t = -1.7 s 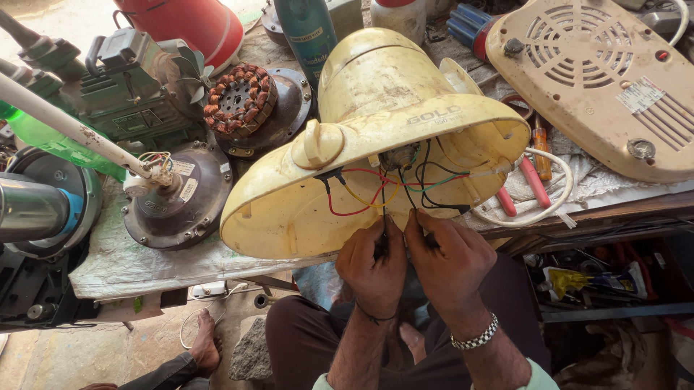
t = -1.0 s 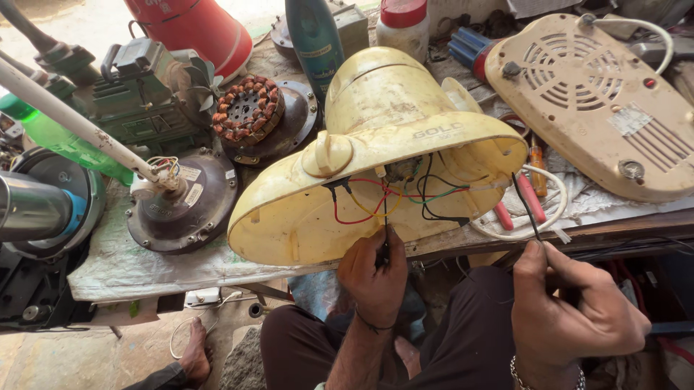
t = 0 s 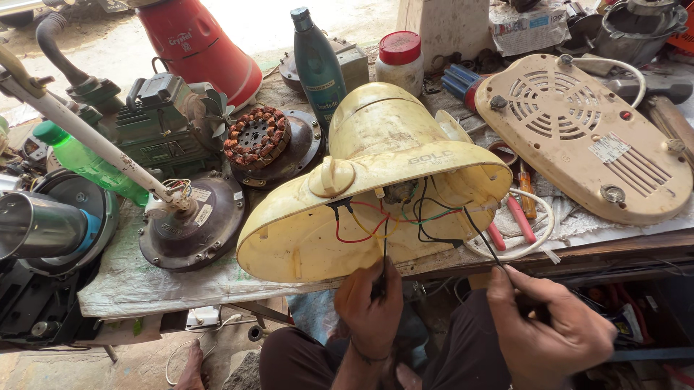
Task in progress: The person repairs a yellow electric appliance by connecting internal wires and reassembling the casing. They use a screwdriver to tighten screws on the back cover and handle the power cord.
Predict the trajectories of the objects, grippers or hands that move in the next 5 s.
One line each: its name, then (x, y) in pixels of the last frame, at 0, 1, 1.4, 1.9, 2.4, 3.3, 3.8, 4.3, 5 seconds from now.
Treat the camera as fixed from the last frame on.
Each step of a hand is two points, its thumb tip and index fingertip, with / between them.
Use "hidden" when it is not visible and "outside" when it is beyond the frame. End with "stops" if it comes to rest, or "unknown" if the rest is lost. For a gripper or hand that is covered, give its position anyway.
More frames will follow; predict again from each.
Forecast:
black test lead wires: (493, 255) (457, 263) (497, 257) (460, 277) (424, 285) (400, 266) (457, 261) (618, 286) (500, 79)
left hand: (391, 261)/(382, 266) (401, 281)/(391, 283) (389, 288)/(385, 286) (441, 298)/(442, 294) (414, 296)/(411, 293) (403, 293)/(394, 286) (467, 293)/(457, 277) (567, 319)/(537, 296) (497, 336)/(458, 318)
right hand: (500, 268)/(518, 268) (465, 279)/(485, 274) (488, 273)/(512, 267) (469, 318)/(485, 298) (550, 304)/(508, 268) (514, 277)/(473, 239) outside/(613, 179) (651, 296)/(554, 216) (565, 30)/outside

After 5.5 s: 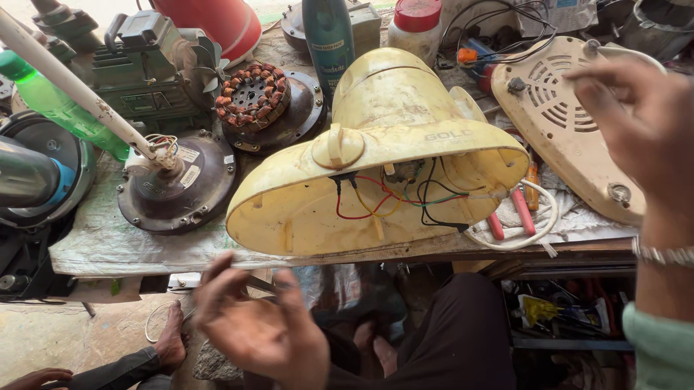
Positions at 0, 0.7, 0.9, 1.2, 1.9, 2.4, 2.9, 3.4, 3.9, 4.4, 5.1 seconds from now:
yellow mixer grinder housing: (377, 159) (379, 168) (372, 188) (365, 196) (353, 171) (348, 179) (351, 186) (357, 181) (357, 182) (352, 179) (357, 174)
beige vented base cover: (569, 125) (569, 125) (569, 125) (569, 125) (569, 125) (569, 125) (569, 125) (569, 125) (569, 125) (569, 125) (607, 120)
left hand: (285, 270)/(233, 271) (238, 236)/(255, 222) (213, 272)/(219, 243) (157, 286)/(148, 223) (474, 296)/(447, 258) (463, 299)/(446, 266) (459, 297)/(452, 274) (437, 296)/(442, 268) (434, 298)/(439, 270) (414, 302)/(429, 267) (421, 282)/(429, 250)
right hand: (562, 93)/(569, 83) (525, 145)/(522, 160) (561, 118)/(550, 143) (560, 88)/(534, 88) (482, 156)/(445, 138) (475, 174)/(450, 167) (468, 179)/(440, 169) (522, 68)/(495, 54) (540, 184)/(533, 158) (504, 214)/(495, 193) (581, 159)/(587, 130)

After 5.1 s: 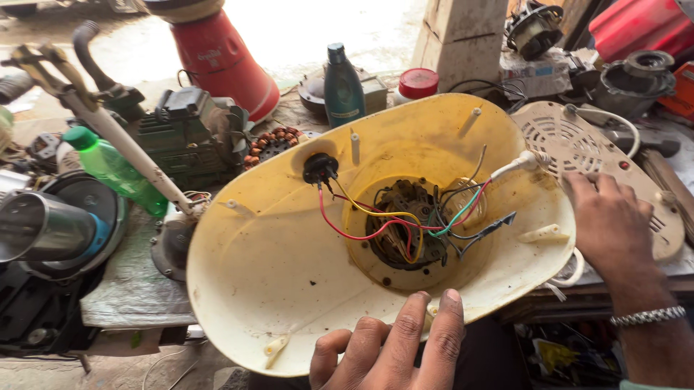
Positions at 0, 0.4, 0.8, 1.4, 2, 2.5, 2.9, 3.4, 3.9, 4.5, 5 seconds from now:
yellow mixer grinder housing: (382, 233) (384, 222) (363, 206) (365, 190) (371, 215) (374, 277) (377, 337) (378, 334) (383, 345) (368, 343) hidden
beige vented base cover: (591, 168) (585, 165) (592, 181) (602, 176) (565, 84) (390, 188) (383, 193) (380, 190) (380, 198) (382, 206) (382, 207)
left hand: (437, 327)/(442, 296) (437, 309)/(445, 275) (443, 291)/(449, 248) (358, 297)/(347, 269) (456, 302)/(424, 268) (343, 319)/(290, 255) (250, 277)/(226, 232) (271, 271)/(230, 227) (340, 352)/(256, 229) (329, 386)/(208, 212) (333, 387)/(199, 212)
right hand: (572, 203)/(574, 177) (580, 204)/(616, 184) (586, 196)/(643, 163) (622, 161)/(626, 165) outside/(646, 102) (537, 208)/(504, 168) (545, 138)/(556, 107) (537, 139)/(535, 75) (518, 175)/(526, 88) (506, 194)/(510, 92) (501, 192)/(495, 93)

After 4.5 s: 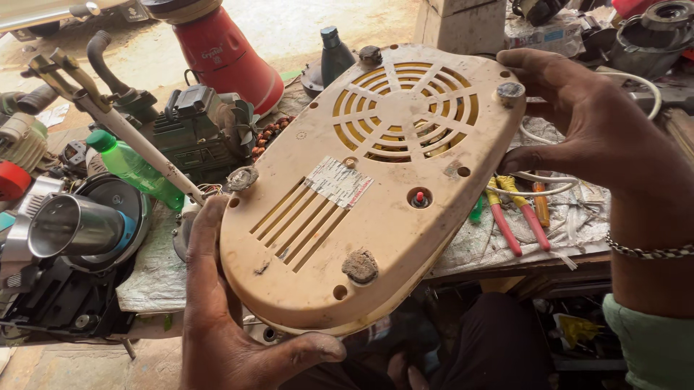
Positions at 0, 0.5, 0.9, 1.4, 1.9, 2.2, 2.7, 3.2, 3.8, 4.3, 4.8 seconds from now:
green-handled screwdriver: (477, 209) (477, 209) (477, 209) (477, 209) (477, 209) (477, 209) (477, 209) (477, 209) (526, 131) (579, 47) (556, 49)
left hand: (332, 353)/(215, 200) (334, 351)/(207, 201) (341, 344)/(205, 203) (339, 345)/(213, 213) (338, 343)/(217, 218) (344, 348)/(220, 221) (395, 333)/(250, 253) (379, 323)/(280, 262) (409, 282)/(406, 247) (426, 242)/(415, 203) (422, 235)/(414, 200)
right hand: (511, 165)/(511, 59) (505, 162)/(495, 61) (500, 165)/(492, 61) (505, 168)/(492, 68) (508, 170)/(489, 72) (509, 170)/(489, 75) (515, 168)/(497, 73) (503, 136)/(500, 130) (470, 175)/(462, 170) (579, 64)/(574, 46) (590, 7)/outside

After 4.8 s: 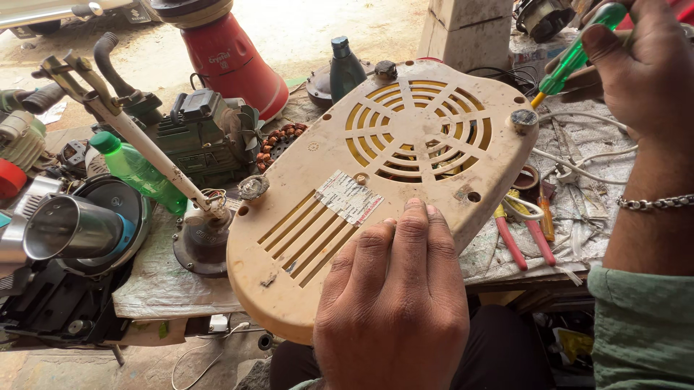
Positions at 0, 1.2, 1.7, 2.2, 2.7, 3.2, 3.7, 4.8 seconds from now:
green-handled screwdriver: (566, 67) (542, 57) (528, 60) (535, 48) (522, 66) (526, 44) (530, 64) outside
left hand: (431, 246)/(425, 211) (431, 248)/(427, 213) (431, 251)/(426, 212) (433, 250)/(425, 213) (435, 251)/(427, 214) (431, 252)/(426, 213) (432, 251)/(427, 212) (445, 235)/(434, 195)
right hand: (595, 28)/(595, 8) (561, 19)/(525, 6) (543, 30)/(517, 15) (499, 77)/(488, 67) (463, 48)/(431, 10) (492, 85)/(481, 40) (517, 60)/(500, 36) (486, 72)/outside

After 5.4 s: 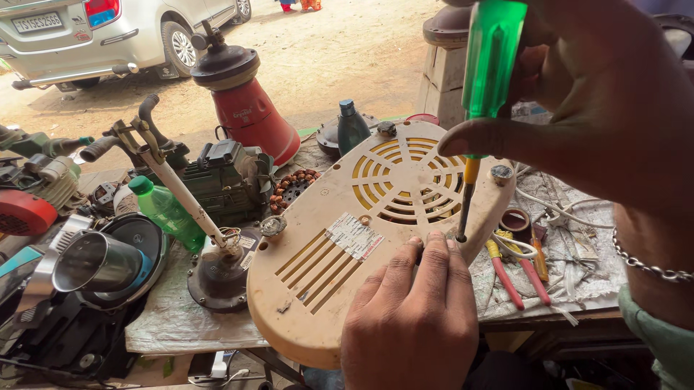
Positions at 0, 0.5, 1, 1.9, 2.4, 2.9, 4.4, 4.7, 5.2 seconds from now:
yellow mixer grinder housing: hidden hidden hidden hidden hidden hidden (416, 304) (384, 250) (339, 177)
beige vented base cover: (382, 236) (381, 238) (381, 238) (382, 238) (384, 239) (382, 238) (386, 225) (383, 237) (410, 206)
green-handled screwdriver: (483, 112) (489, 137) (486, 121) (484, 121) (491, 131) (485, 124) (526, 144) (538, 160) (541, 185)
left hand: (451, 273)/(445, 247) (455, 276)/(448, 251) (453, 276)/(447, 251) (455, 276)/(448, 251) (456, 278)/(450, 253) (456, 277)/(449, 249) (250, 272)/(258, 230) (268, 309)/(285, 250) (322, 283)/(305, 203)
right hand: (463, 141)/(461, 11) (453, 126)/(435, 29) (480, 137)/(480, 21) (450, 134)/outside (466, 137)/(456, 3) (472, 146)/outside (504, 142)/(512, 168) (510, 166)/(516, 180) (510, 188)/(500, 149)

